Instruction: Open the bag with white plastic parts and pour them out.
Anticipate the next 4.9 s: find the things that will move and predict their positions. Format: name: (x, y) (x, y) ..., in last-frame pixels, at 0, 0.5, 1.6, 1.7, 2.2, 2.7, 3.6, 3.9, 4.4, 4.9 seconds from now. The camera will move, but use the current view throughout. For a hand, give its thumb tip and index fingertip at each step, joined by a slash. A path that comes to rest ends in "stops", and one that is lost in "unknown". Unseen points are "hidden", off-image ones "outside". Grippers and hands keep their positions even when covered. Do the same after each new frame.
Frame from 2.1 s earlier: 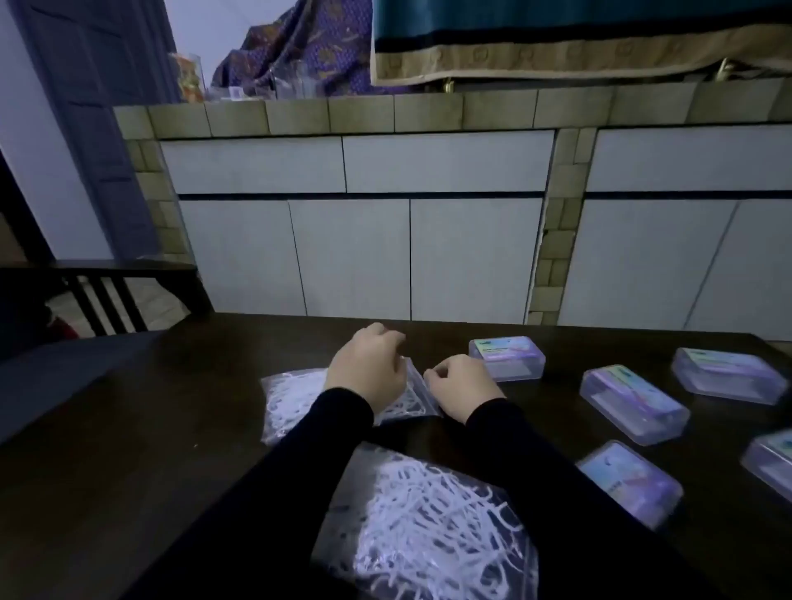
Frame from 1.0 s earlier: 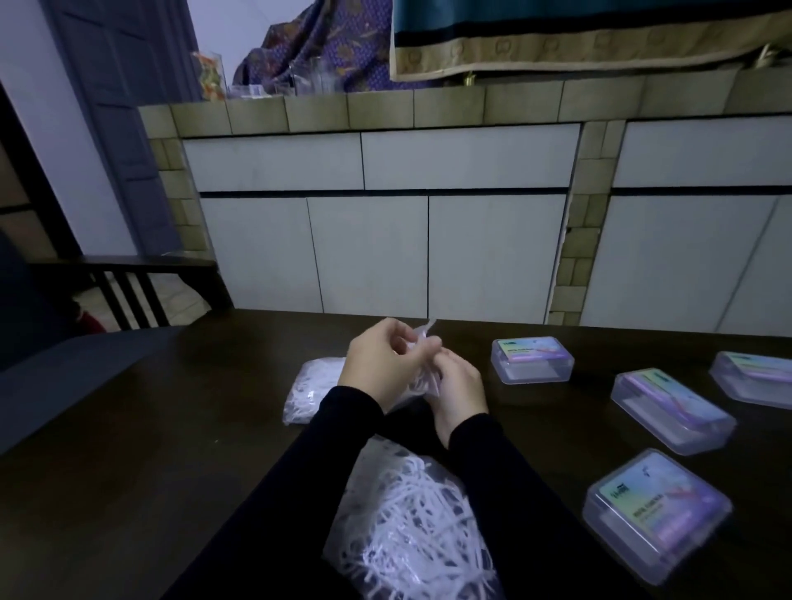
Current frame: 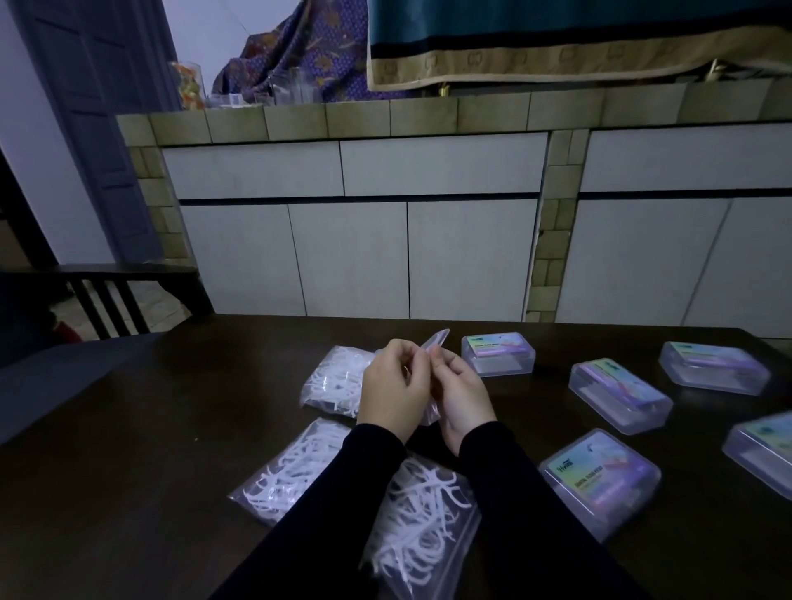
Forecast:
clear plastic zip bag: (359, 379) (342, 365) (389, 353) (391, 353) (396, 356) (394, 376) (389, 384) (385, 372) (383, 363) (385, 355)
heap of white floss picks: (340, 380) (326, 363) (389, 363) (389, 363) (396, 367) (391, 377) (385, 385) (381, 374) (383, 369) (388, 370)
left hand: (421, 349)/(423, 362) (402, 348)/(401, 366) (381, 321)/(369, 337) (372, 310)/(366, 324) (372, 311)/(371, 320) (358, 330)/(346, 340) (332, 342)/(328, 357) (323, 313)/(319, 324) (336, 274)/(334, 282) (359, 256)/(358, 260)
right hand: (432, 349)/(413, 353) (414, 344)/(397, 354) (426, 351)/(417, 368) (436, 351)/(426, 374) (435, 363)/(427, 381) (444, 336)/(443, 356) (456, 343)/(454, 351) (454, 356)/(450, 367) (442, 369)/(441, 381) (438, 371)/(436, 381)

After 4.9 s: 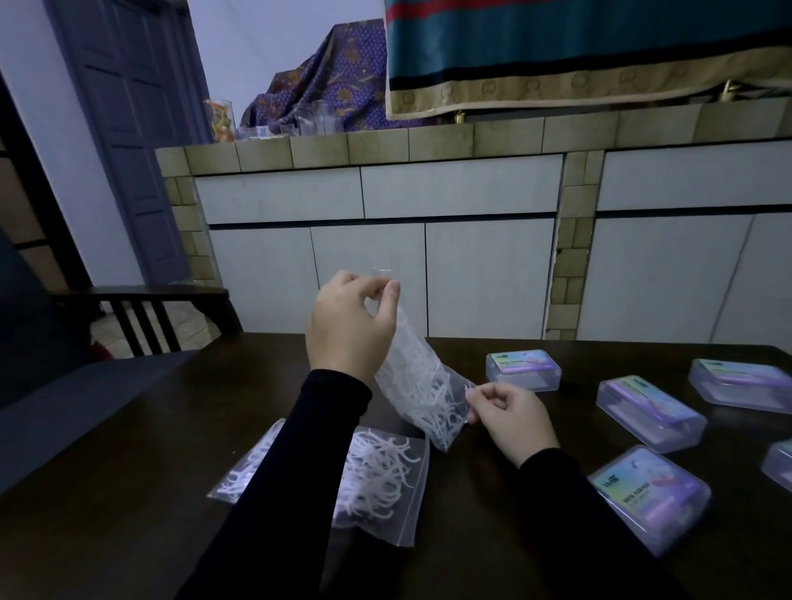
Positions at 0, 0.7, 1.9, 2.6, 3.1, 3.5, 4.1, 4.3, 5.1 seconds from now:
clear plastic zip bag: (415, 371) (418, 394) (396, 396) (388, 394) (387, 386) (389, 387) (391, 388) (391, 381) (387, 374)
heap of white floss picks: (418, 386) (430, 409) (420, 422) (406, 425) (411, 431) (491, 438) (499, 448) (508, 448) (507, 444)
left hand: (391, 277)/(389, 280) (381, 331)/(356, 323) (349, 331)/(341, 333) (344, 329)/(340, 337) (350, 324)/(346, 333) (367, 328)/(364, 336) (369, 330)/(365, 339) (358, 322)/(354, 331) (358, 308)/(357, 314)
right hand: (465, 388)/(463, 397) (473, 381)/(471, 388) (457, 401)/(453, 384) (446, 406)/(436, 388) (448, 413)/(449, 393) (399, 419)/(409, 395) (405, 415)/(412, 395) (424, 410)/(432, 392) (403, 415)/(407, 387)

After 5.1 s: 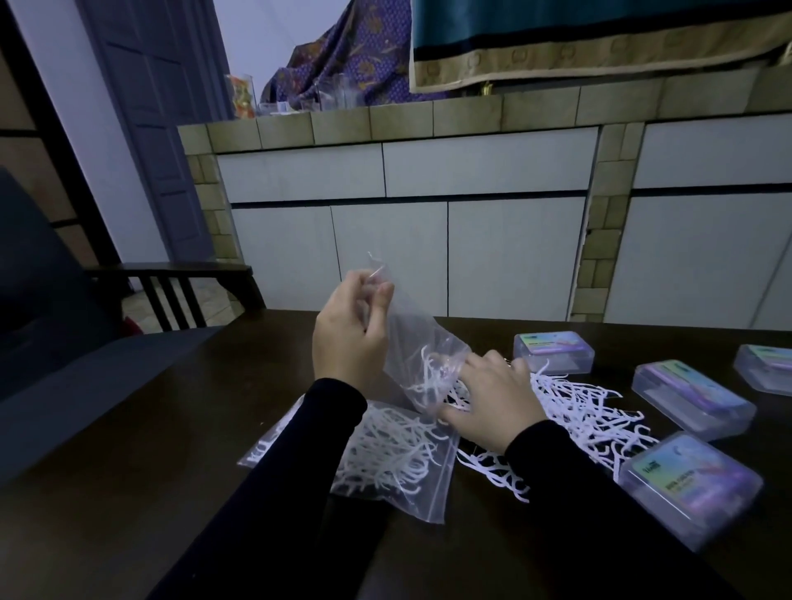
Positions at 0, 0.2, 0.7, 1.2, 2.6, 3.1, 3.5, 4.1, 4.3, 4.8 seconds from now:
clear plastic zip bag: (416, 350) (420, 345) (409, 339) (397, 314) (455, 352) (462, 356) (472, 342) (444, 376) (411, 432) (394, 564)
heap of white floss picks: (563, 421) (567, 424) (541, 428) stops
left hand: (387, 282)/(385, 288) (380, 280)/(379, 286) (361, 274)/(360, 280) (344, 268)/(337, 271) (373, 297)/(380, 318) (391, 300)/(386, 325) (401, 309)/(403, 334) (364, 338)/(352, 335) (327, 388)/(341, 354) (352, 521)/(328, 508)
right hand: (429, 393)/(433, 366) (457, 380)/(466, 375) (445, 385)/(440, 372) (439, 377)/(443, 371) (539, 308)/(528, 319) (553, 308)/(529, 322) (570, 317)/(546, 334) (523, 334)/(516, 348) (479, 377)/(483, 379) (457, 517)/(452, 494)

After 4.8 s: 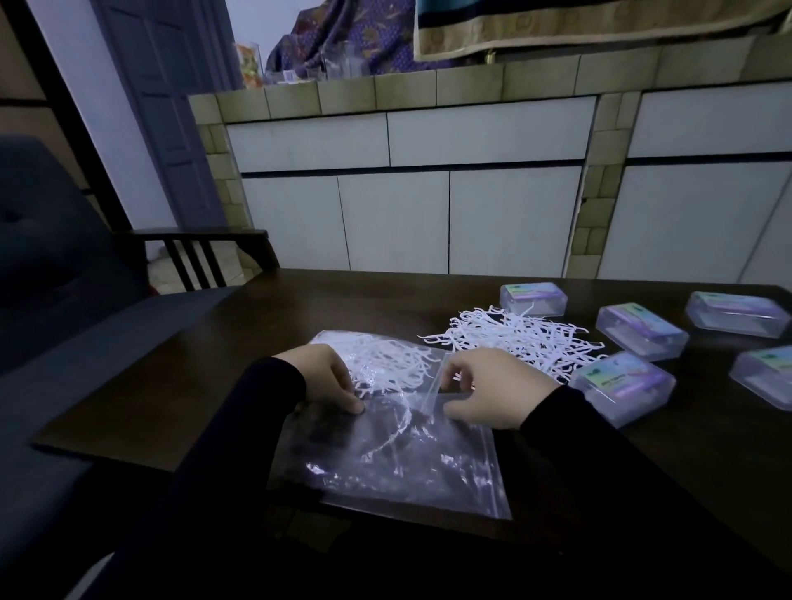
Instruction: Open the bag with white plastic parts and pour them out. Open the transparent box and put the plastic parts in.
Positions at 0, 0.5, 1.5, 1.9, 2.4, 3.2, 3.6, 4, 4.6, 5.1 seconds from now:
clear plastic zip bag: (396, 445) (363, 389) (352, 401) (350, 400) (324, 397) stops
transparent hinged box with pastel label: (624, 387) (624, 387) (624, 387) (624, 387) (624, 387) (653, 376) (645, 389) (628, 379) (648, 381) (648, 364)
left hand: (364, 414)/(346, 405) (354, 330)/(343, 310) (348, 364)/(318, 338) (338, 367)/(321, 345) (506, 336)/(515, 334) (674, 393)/(636, 351) (679, 349)/(638, 346) (604, 323)/(580, 306) (625, 322)/(599, 305) (474, 312)/(489, 313)
right hand: (443, 405)/(440, 390) (392, 374)/(385, 363) (349, 405)/(373, 361) (350, 404)/(372, 362) (520, 344)/(520, 347) (642, 402)/(635, 343) (636, 405)/(631, 348) (637, 401)/(658, 321) (631, 402)/(637, 329) (538, 323)/(538, 309)

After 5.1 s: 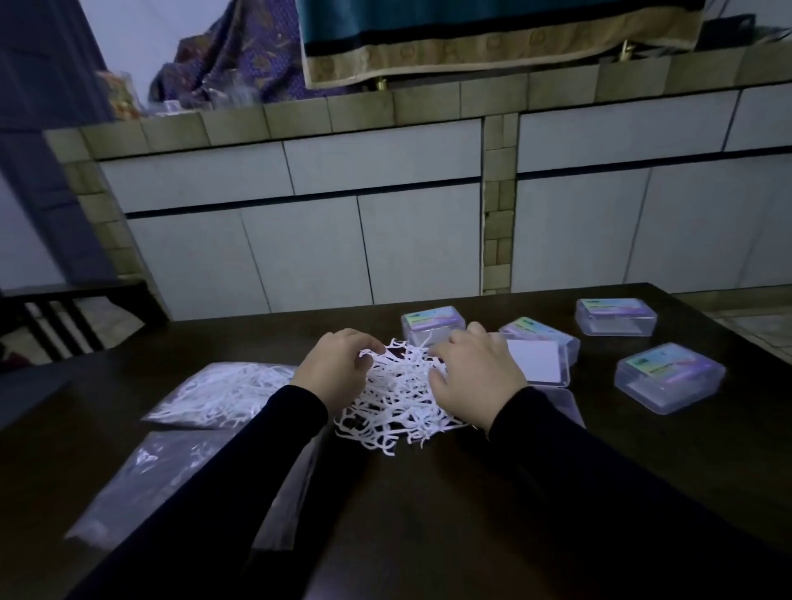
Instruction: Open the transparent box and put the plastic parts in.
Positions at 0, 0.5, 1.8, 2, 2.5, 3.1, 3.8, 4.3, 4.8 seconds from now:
transparent hinged box with pastel label: (551, 390) (551, 390) (551, 390) (551, 390) (551, 390) (551, 390) (551, 390) (526, 404) (525, 402)
small bunch of white floss picks: hidden hidden hidden hidden (398, 319) (486, 310) (517, 380) (547, 415) (547, 415)
small bunch of white floss picks: hidden hidden hidden hidden hidden (424, 313) (496, 328) (503, 352) (511, 387)
left hand: (364, 353)/(382, 351) (375, 384)/(385, 365) (389, 376)/(386, 373) (382, 369)/(383, 369) (361, 356)/(361, 358) (398, 326)/(402, 331) (474, 343)/(478, 349) (483, 358)/(484, 358) (502, 383)/(515, 366)
right hand: (426, 359)/(429, 341) (406, 352)/(411, 340) (416, 359)/(431, 365) (419, 348)/(433, 359) (423, 311)/(426, 320) (500, 308)/(501, 319) (505, 376)/(502, 374) (532, 414)/(534, 367) (537, 430)/(534, 372)

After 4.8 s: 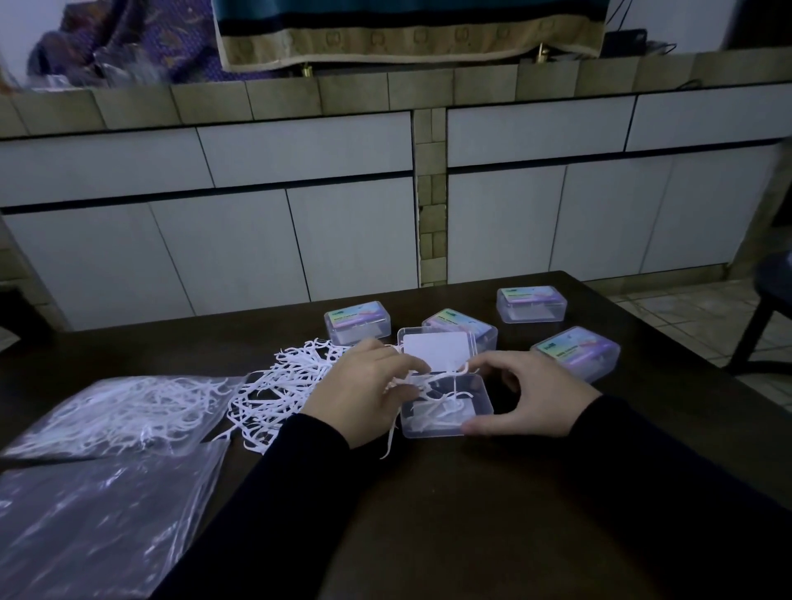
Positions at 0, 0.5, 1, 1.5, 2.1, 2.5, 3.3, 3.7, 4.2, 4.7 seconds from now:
transparent hinged box with pastel label: (443, 396) (444, 396) (448, 395) (445, 394) (445, 395) (453, 395) (464, 392) (450, 383) stops
small bunch of white floss picks: (431, 381) (436, 392) (437, 397) (436, 398) (428, 388) (452, 402) (410, 382) hidden hidden hidden
left hand: (421, 378)/(434, 359) (428, 372)/(424, 359) (434, 382)/(458, 359) (418, 360)/(425, 354) (407, 358)/(411, 355) (447, 393)/(461, 399) (412, 383)/(423, 373) (313, 415)/(326, 390) (309, 414)/(318, 391) (285, 391)/(285, 393)
right hand: (456, 423)/(455, 364) (456, 424)/(455, 367) (455, 424)/(454, 368) (455, 425)/(456, 367) (454, 423)/(455, 367) (457, 422)/(459, 368) (428, 411)/(427, 363) (371, 411)/(354, 373) (348, 400)/(344, 390) (352, 368)/(351, 364)

